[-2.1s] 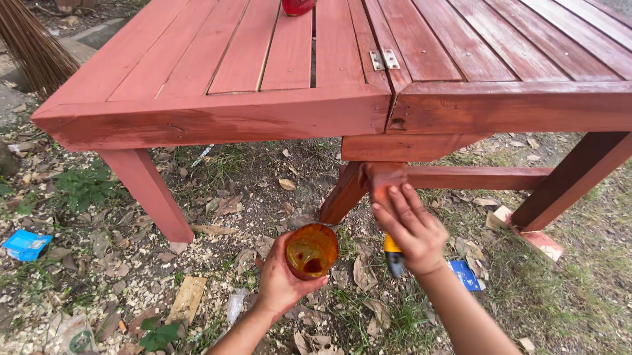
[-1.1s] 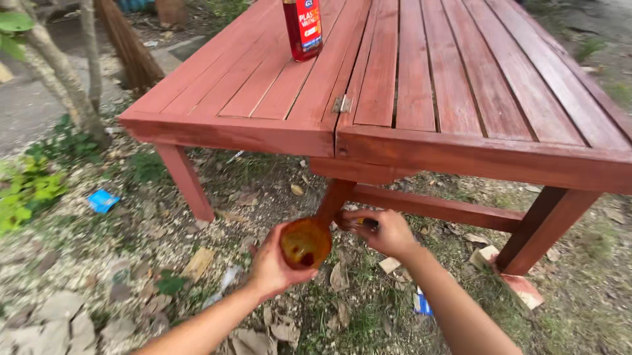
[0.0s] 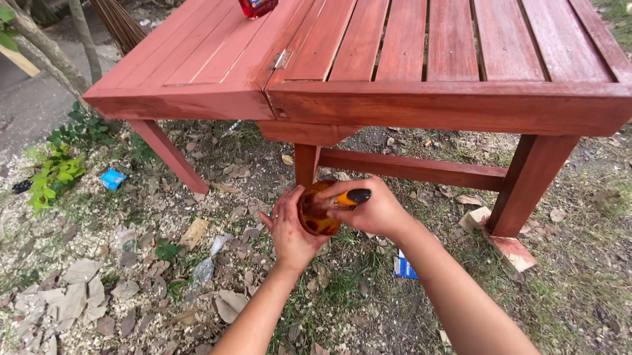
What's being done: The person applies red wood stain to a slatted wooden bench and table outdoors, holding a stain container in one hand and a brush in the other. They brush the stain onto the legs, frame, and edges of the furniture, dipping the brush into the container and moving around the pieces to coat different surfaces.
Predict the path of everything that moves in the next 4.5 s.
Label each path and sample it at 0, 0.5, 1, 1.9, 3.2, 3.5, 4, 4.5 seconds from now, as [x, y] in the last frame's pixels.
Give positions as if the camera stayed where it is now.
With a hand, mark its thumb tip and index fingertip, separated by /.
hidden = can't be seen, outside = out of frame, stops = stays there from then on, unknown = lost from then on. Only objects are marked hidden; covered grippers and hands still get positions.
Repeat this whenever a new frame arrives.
amber plastic stain cup: [320, 209] [324, 212] [324, 201] [298, 191] [299, 183] [291, 181] [287, 185] [262, 194]
yellow-handled brush wrapped in a stained rag: [341, 200] [353, 201] [399, 182] [364, 165] [377, 160] [353, 172] [341, 169] [327, 188]
left hand: [332, 231]/[299, 187] [336, 237]/[306, 191] [345, 219]/[307, 190] [319, 204]/[282, 186] [324, 196]/[285, 177] [316, 194]/[277, 174] [310, 196]/[272, 178] [284, 203]/[248, 189]
right hand: [329, 214]/[322, 197] [342, 217]/[335, 199] [392, 176]/[397, 172] [359, 158]/[363, 157] [373, 149]/[374, 147] [349, 160]/[351, 159] [328, 162]/[335, 152] [317, 182]/[326, 171]

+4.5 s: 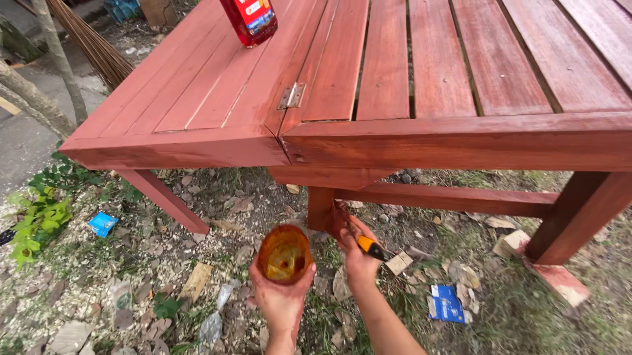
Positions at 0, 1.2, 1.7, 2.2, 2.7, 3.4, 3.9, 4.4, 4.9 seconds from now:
amber plastic stain cup: [284, 254] [303, 258] [331, 255] [325, 262] [327, 271] [325, 262] [329, 265] [329, 264] [325, 259]
yellow-handled brush wrapped in a stained rag: [357, 235] [377, 233] [369, 231] [367, 235] [369, 239] [364, 223] [366, 223] [361, 228] [356, 231]
left hand: [312, 264]/[266, 249] [328, 269]/[286, 251] [357, 266]/[313, 245] [353, 272]/[309, 253] [355, 280]/[309, 260] [350, 272]/[309, 254] [354, 277]/[313, 258] [353, 276]/[315, 257] [349, 271]/[310, 253]
right hand: [344, 228]/[353, 214] [361, 235]/[369, 221] [359, 236]/[366, 222] [356, 235]/[364, 222] [360, 234]/[366, 222] [354, 222]/[360, 212] [360, 220]/[364, 213] [349, 232]/[353, 218] [349, 230]/[352, 218]

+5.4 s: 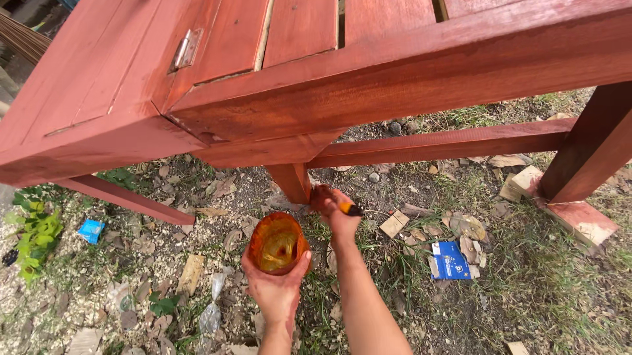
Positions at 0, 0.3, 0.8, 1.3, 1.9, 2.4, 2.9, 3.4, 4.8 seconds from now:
amber plastic stain cup: [276, 244] [267, 252] [266, 265] [270, 269] [187, 259] [163, 242] [141, 230] [149, 222] [157, 196]
yellow-handled brush wrapped in a stained rag: [336, 203] [333, 201] [334, 184] [360, 171] [315, 232] [173, 272] [97, 253] [93, 268] [207, 156]
left hand: [307, 253]/[257, 240] [298, 260]/[248, 246] [301, 274]/[241, 261] [308, 281]/[244, 260] [209, 298]/[177, 240] [178, 283]/[149, 210] [158, 259]/[122, 201] [166, 249]/[129, 193] [168, 218]/[146, 182]
right hand: [329, 199]/[335, 188] [323, 194]/[328, 180] [317, 181]/[325, 162] [355, 165]/[361, 137] [332, 242]/[329, 217] [154, 277]/[169, 229] [97, 265]/[93, 239] [102, 275]/[86, 253] [214, 151]/[218, 146]

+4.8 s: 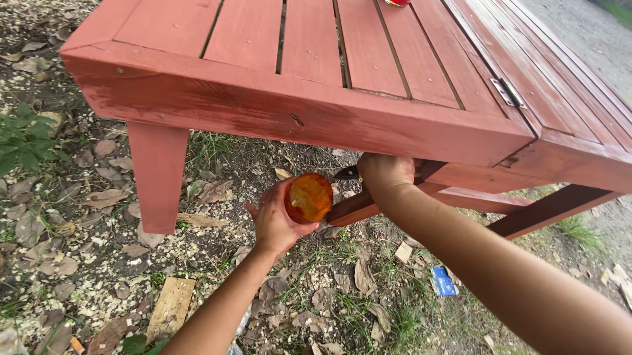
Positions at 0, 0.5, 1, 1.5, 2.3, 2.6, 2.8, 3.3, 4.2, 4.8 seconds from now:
amber plastic stain cup: [308, 198] [307, 208] [296, 220] [304, 221] [288, 217] [301, 219] [301, 217] [292, 212] [292, 209] [279, 207]
yellow-handled brush wrapped in a stained rag: [353, 172] [350, 172] [358, 183] [350, 203] [368, 201] [355, 213] [377, 195] [364, 169] [336, 183] [345, 189]
left hand: [319, 225]/[294, 180] [319, 234]/[292, 185] [304, 250]/[279, 199] [317, 250]/[286, 201] [302, 243]/[272, 201] [313, 245]/[284, 199] [309, 244]/[282, 200] [305, 237]/[274, 195] [305, 233]/[275, 194] [295, 234]/[260, 193]
right hand: [377, 172]/[379, 168] [376, 175]/[377, 175] [363, 192]/[367, 187] [357, 211]/[355, 198] [371, 207]/[372, 196] [364, 217]/[363, 214] [377, 207]/[370, 192] [352, 176]/[358, 172] [335, 199]/[341, 191] [350, 206]/[354, 200]

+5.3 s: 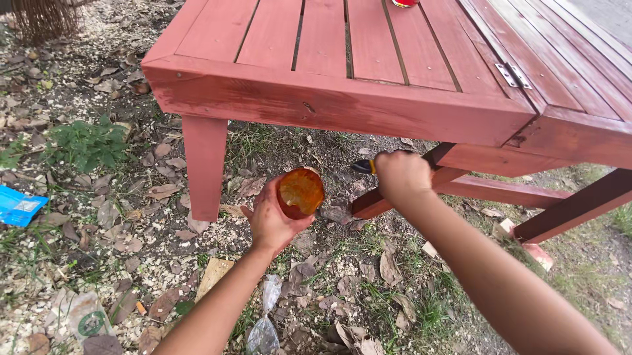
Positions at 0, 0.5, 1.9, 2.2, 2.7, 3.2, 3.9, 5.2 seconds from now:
amber plastic stain cup: [299, 193] [284, 196] [291, 192] [296, 194] [298, 195] [302, 198] [390, 208] [374, 173]
yellow-handled brush wrapped in a stained rag: [373, 166] [357, 185] [346, 179] [338, 182] [359, 176] [350, 181] [530, 206] hidden
left hand: [314, 219]/[282, 178] [300, 220]/[268, 181] [306, 213]/[276, 180] [313, 216]/[284, 180] [314, 216]/[283, 180] [318, 221]/[288, 183] [408, 237]/[379, 195] [387, 193]/[359, 162]
right hand: [388, 174]/[389, 171] [359, 190]/[359, 186] [359, 181]/[361, 181] [350, 183]/[353, 178] [361, 178]/[361, 175] [360, 183]/[361, 183] [526, 199]/[527, 193] [474, 122]/[469, 116]

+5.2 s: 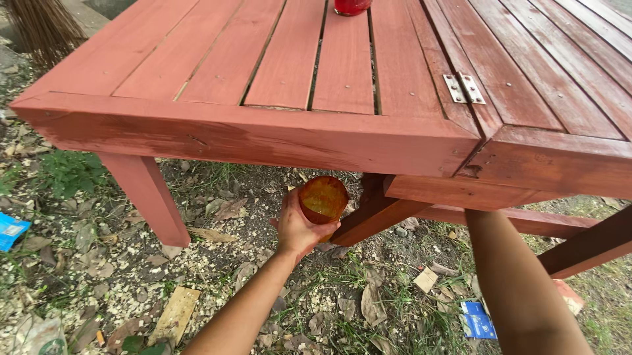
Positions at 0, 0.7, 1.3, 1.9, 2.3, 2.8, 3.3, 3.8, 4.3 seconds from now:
amber plastic stain cup: [323, 201] [364, 249] [450, 289] [485, 291] [457, 290] [401, 299] [401, 290] [397, 280] [407, 290]
yellow-handled brush wrapped in a stained rag: hidden [550, 218] [508, 202] [621, 231] [498, 228] [539, 319] outside [614, 284] [515, 271]
left hand: [338, 225]/[307, 188] [379, 281]/[351, 229] [470, 325]/[430, 266] [514, 325]/[467, 270] [487, 320]/[439, 273] [436, 320]/[382, 277] [439, 318]/[380, 273] [435, 313]/[374, 262] [448, 321]/[386, 266]
right hand: [449, 138]/[446, 130] [546, 214]/[550, 206] [478, 191]/[502, 177] [604, 234]/[626, 227] [492, 241]/[509, 213] [543, 327]/[525, 314] [630, 306]/[625, 286] [598, 291]/[587, 271] [514, 276]/[491, 259]

